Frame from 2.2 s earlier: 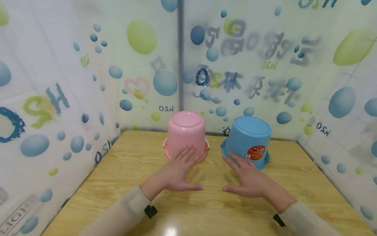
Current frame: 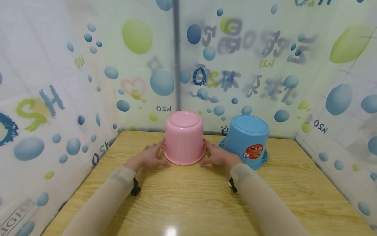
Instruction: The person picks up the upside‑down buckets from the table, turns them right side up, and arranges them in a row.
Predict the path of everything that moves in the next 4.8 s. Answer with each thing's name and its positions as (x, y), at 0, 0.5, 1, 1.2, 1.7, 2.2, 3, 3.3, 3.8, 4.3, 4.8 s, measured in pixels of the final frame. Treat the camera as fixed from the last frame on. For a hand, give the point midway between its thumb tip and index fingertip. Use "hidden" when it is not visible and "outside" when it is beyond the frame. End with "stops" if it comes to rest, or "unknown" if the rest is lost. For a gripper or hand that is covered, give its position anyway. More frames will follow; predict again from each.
pink plastic bucket: (184, 138) (183, 137) (183, 133) (184, 131) (185, 127) (185, 123) (184, 128) (183, 132) (182, 135) (183, 135) (184, 137)
left hand: (164, 149) (165, 147) (162, 144) (162, 141) (163, 138) (162, 136) (161, 132) (159, 131) (157, 136) (158, 135) (159, 131)
right hand: (197, 150) (197, 147) (197, 144) (198, 142) (200, 139) (200, 137) (203, 131) stops

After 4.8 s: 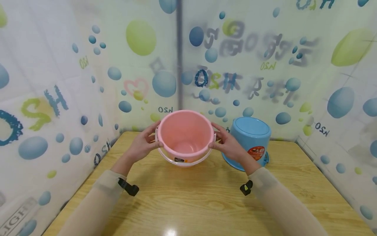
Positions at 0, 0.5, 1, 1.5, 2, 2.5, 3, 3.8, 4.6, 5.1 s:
pink plastic bucket: (186, 138) (185, 142) (184, 138) (183, 135) (182, 133) stops
left hand: (160, 131) (160, 130) (159, 126) (159, 124) (158, 122) (157, 121) (152, 117) (203, 146) (225, 153) (226, 151)
right hand: (206, 132) (206, 129) (204, 123) (203, 120) (202, 119) (201, 118) (208, 117) (232, 151) (264, 160) (262, 162)

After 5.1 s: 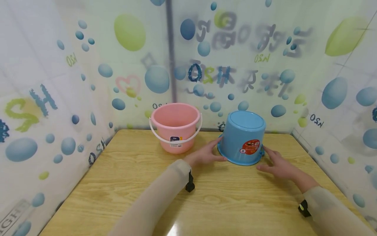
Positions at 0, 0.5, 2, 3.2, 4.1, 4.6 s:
blue plastic bucket: (242, 138) (243, 139) (240, 124) (238, 130) (241, 139) (242, 137)
left hand: (222, 147) (221, 148) (216, 131) (210, 126) (219, 126) (219, 123)
right hand: (257, 156) (257, 157) (259, 138) (259, 135) (266, 133) (265, 130)

